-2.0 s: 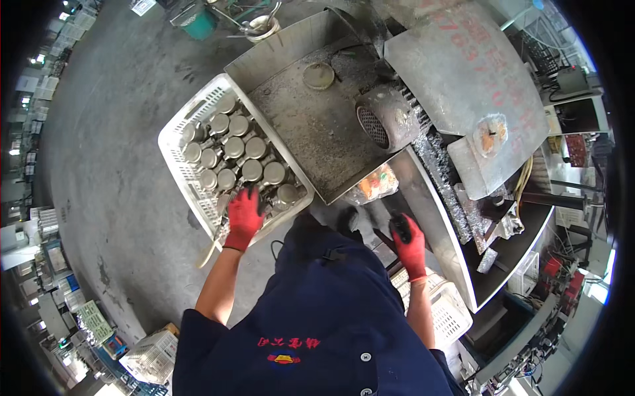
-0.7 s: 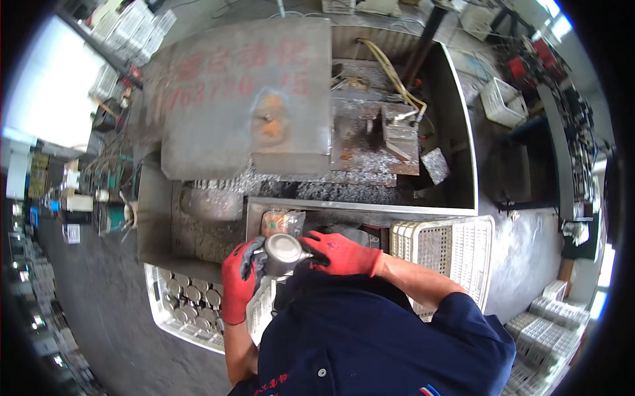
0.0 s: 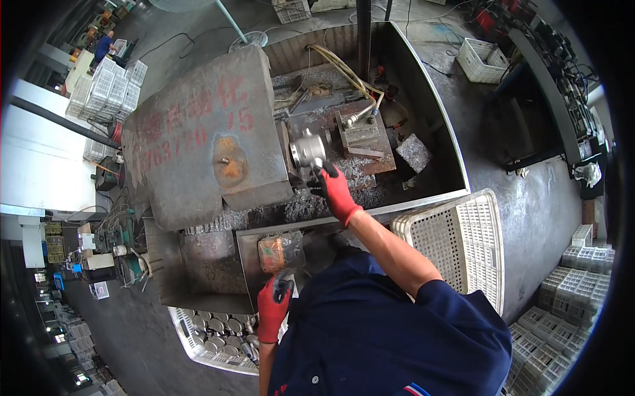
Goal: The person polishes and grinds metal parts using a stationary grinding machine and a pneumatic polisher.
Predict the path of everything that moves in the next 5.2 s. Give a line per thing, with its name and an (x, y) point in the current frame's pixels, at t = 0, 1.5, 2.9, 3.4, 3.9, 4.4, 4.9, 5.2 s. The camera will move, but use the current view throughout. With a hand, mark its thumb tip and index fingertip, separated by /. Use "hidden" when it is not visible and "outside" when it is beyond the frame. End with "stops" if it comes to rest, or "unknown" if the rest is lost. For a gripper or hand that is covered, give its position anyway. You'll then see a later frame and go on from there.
silver metal valve housing: (308, 149) (294, 147) hidden hidden (290, 147) stops
silver metal valve housing: hidden hidden hidden hidden (251, 342) (216, 249) (222, 168) (221, 172)
left hand: (289, 285)/(281, 271) (296, 261)/(280, 252) (274, 334)/(270, 326) (283, 325)/(284, 326) (266, 354)/(254, 344) (200, 276)/(204, 263) (237, 198)/(250, 192) (255, 278)/(243, 269)
right hand: (317, 166)/(312, 165) (310, 157)/(310, 158) (328, 186)/(325, 173) (330, 188)/(331, 177) (319, 202)/(319, 189) (319, 209)/(319, 191) (324, 203)/(319, 188) (323, 198)/(319, 190)

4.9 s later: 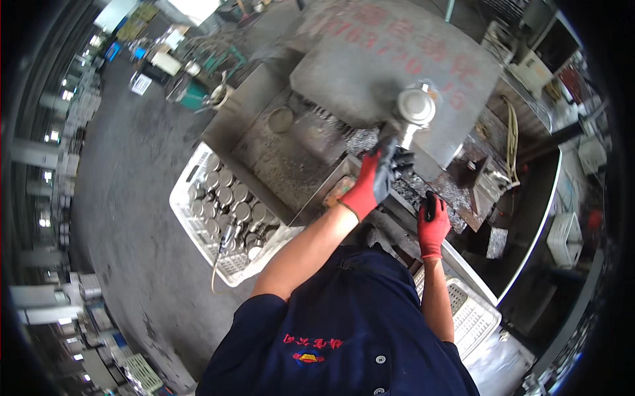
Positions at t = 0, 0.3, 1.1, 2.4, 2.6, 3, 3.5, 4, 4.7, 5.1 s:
pneumatic die grinder with hose: (228, 236) (228, 236) (230, 226) (282, 252) hidden hidden hidden hidden hidden hidden
left hand: (392, 136)/(399, 142) (333, 204)/(333, 188) (239, 235)/(227, 223) (287, 262)/(277, 254) (292, 255)/(282, 251) (301, 248)/(293, 246) (332, 191)/(324, 190) (339, 180)/(331, 179) (297, 253)/(291, 251) (303, 246)/(298, 243)
right hand: (423, 206)/(431, 193) (427, 202)/(429, 194) (424, 200)/(432, 195) (430, 157)/(425, 158) (434, 157)/(430, 155) (434, 152)/(429, 159) (434, 151)/(424, 152) (434, 150)/(426, 150) (427, 151)/(421, 154) (449, 170)/(443, 170)

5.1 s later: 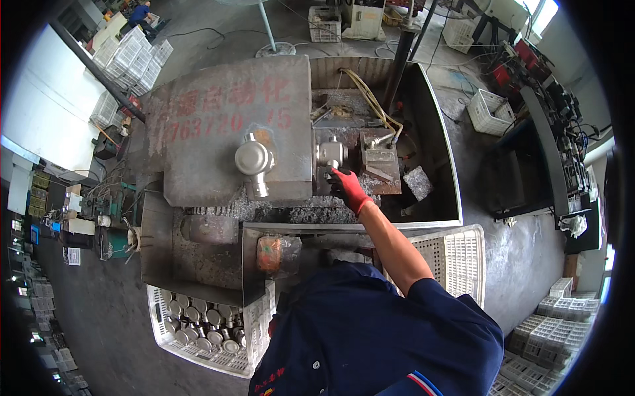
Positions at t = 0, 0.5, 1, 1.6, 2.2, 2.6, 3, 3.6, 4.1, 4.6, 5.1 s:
silver metal valve housing: (330, 153) (418, 176) (425, 175) (425, 175) (425, 175) (425, 175) (425, 175) (425, 175) (425, 175) (423, 173) (366, 193)
silver metal valve housing: (253, 158) (253, 158) (253, 158) (273, 141) (329, 156) (323, 150) (322, 150) (325, 150) (316, 152) stops
pneumatic die grinder with hose: hidden hidden (275, 315) (265, 319) (268, 302) (272, 293) (275, 284) (286, 261) (281, 277) (292, 269) (323, 229)
left hand: (280, 308)/(275, 308) (288, 319)/(282, 317) (283, 318)/(272, 316) (278, 323)/(265, 319) (283, 307)/(269, 302) (286, 302)/(270, 295) (288, 293)/(268, 278) (293, 273)/(274, 252) (292, 287)/(271, 269) (302, 284)/(286, 266) (333, 245)/(317, 224)
right hand: (332, 168)/(328, 171) (418, 201)/(430, 196) (279, 204)/(285, 163) (292, 170)/(298, 151) (334, 171)/(331, 169) (321, 167)/(321, 169) (324, 169)/(323, 171) (326, 165)/(324, 166) (320, 180)/(324, 172) (414, 182)/(436, 160) (373, 215)/(374, 199)

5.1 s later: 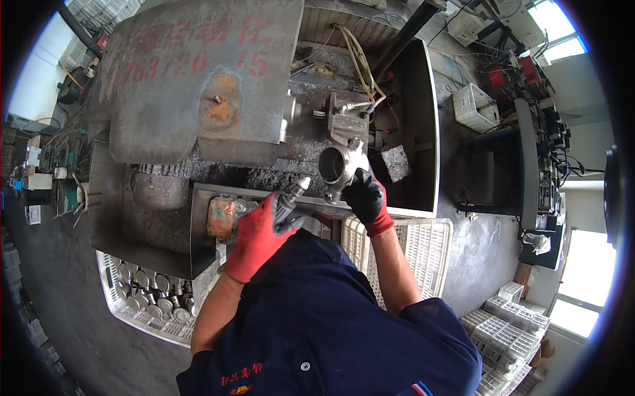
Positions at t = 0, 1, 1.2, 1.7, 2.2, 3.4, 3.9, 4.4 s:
silver metal valve housing: (340, 165) (326, 163) (320, 163) (299, 195) (399, 260) (397, 233) (400, 234) hidden
pneumatic die grinder with hose: (287, 203) (274, 200) (279, 205) (277, 227) (257, 251) (260, 249) (267, 250) (268, 250)
left hand: (296, 222)/(280, 196) (283, 219)/(270, 187) (282, 226)/(268, 190) (282, 243)/(272, 209) (260, 269)/(258, 242) (265, 268)/(255, 237) (268, 270)/(259, 241) (281, 272)/(257, 235)
right hand: (344, 191)/(348, 173) (334, 179)/(339, 155) (334, 169)/(331, 144) (306, 201)/(302, 159) (407, 261)/(410, 256) (391, 225)/(402, 238) (391, 226)/(402, 235) (336, 243)/(331, 224)

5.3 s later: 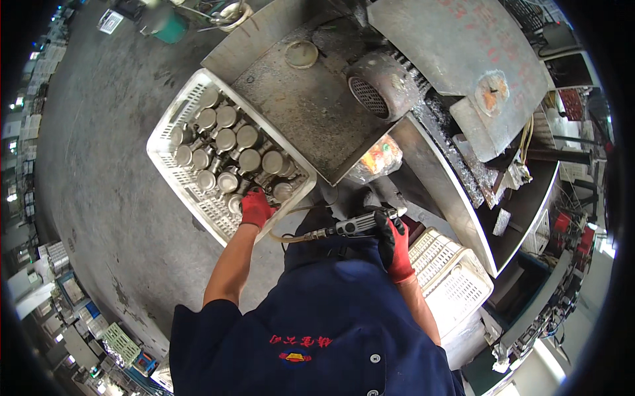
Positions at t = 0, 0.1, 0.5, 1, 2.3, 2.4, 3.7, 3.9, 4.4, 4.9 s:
silver metal valve housing: (493, 133) (493, 133) (493, 133) (493, 133) (496, 146) (499, 148) (513, 223) stops
silver metal valve housing: (237, 205) (235, 203) (247, 188) (497, 94) (496, 95) (496, 95) (496, 95) (496, 95) (499, 96) (515, 124)
pneumatic die grinder with hose: (359, 224) (359, 225) (380, 211) (423, 207) (400, 187) (396, 185) (387, 186) (391, 188) (383, 190) (356, 186)
left hand: (278, 210)/(260, 194) (274, 210)/(257, 192) (259, 198)/(234, 174) (500, 104)/(498, 68) (397, 209)/(397, 181) (393, 207)/(394, 180) (381, 205)/(382, 179) (388, 208)/(386, 182) (382, 211)/(384, 178) (361, 207)/(354, 176)
right hand: (379, 217)/(372, 214) (378, 218)/(369, 216) (394, 206)/(389, 203) (438, 204)/(432, 201) (462, 157)/(470, 154) (467, 159)/(474, 156) (498, 235)/(494, 229) (505, 245)/(496, 242) (471, 116)/(506, 99) (509, 153)/(509, 144)

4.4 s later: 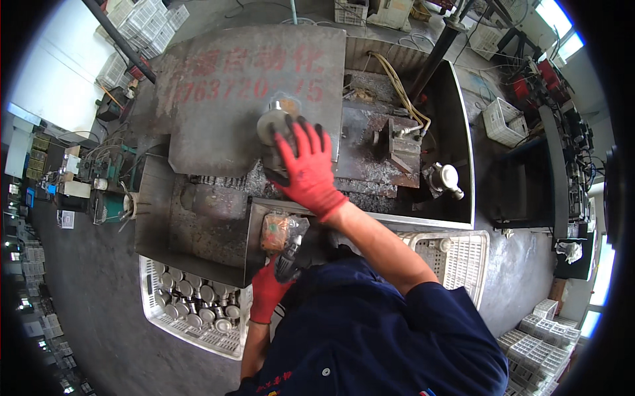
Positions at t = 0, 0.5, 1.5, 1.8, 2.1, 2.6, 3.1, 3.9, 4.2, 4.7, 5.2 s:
silver metal valve housing: (443, 177) (443, 177) (443, 177) (443, 177) (443, 177) (443, 177) (444, 178) (373, 181) (372, 182) (372, 180) (411, 219)
silver metal valve housing: (276, 128) (328, 117) (344, 134) (349, 132) (348, 135) (352, 134) (343, 132) stops
pneumatic die grinder with hose: (287, 262) (274, 270) (283, 262) (292, 257) (291, 249) (288, 253) (296, 252) (338, 212) (339, 212) (343, 219) (328, 231)
left hand: (298, 277)/(281, 254) (289, 281)/(269, 263) (295, 272)/(275, 253) (298, 269)/(281, 247) (295, 264)/(278, 238) (293, 263)/(273, 237) (305, 268)/(286, 241) (344, 227)/(329, 207) (343, 225)/(330, 205) (344, 236)/(332, 203) (332, 251)/(326, 220)
right hand: (273, 170)/(276, 128) (342, 150)/(343, 138) (341, 154)/(339, 158) (348, 152)/(344, 151) (349, 153)/(345, 151) (351, 153)/(348, 149) (442, 181)/(461, 161) (376, 189)/(380, 172) (376, 188)/(379, 172) (388, 174)/(377, 156) (416, 221)/(421, 203)

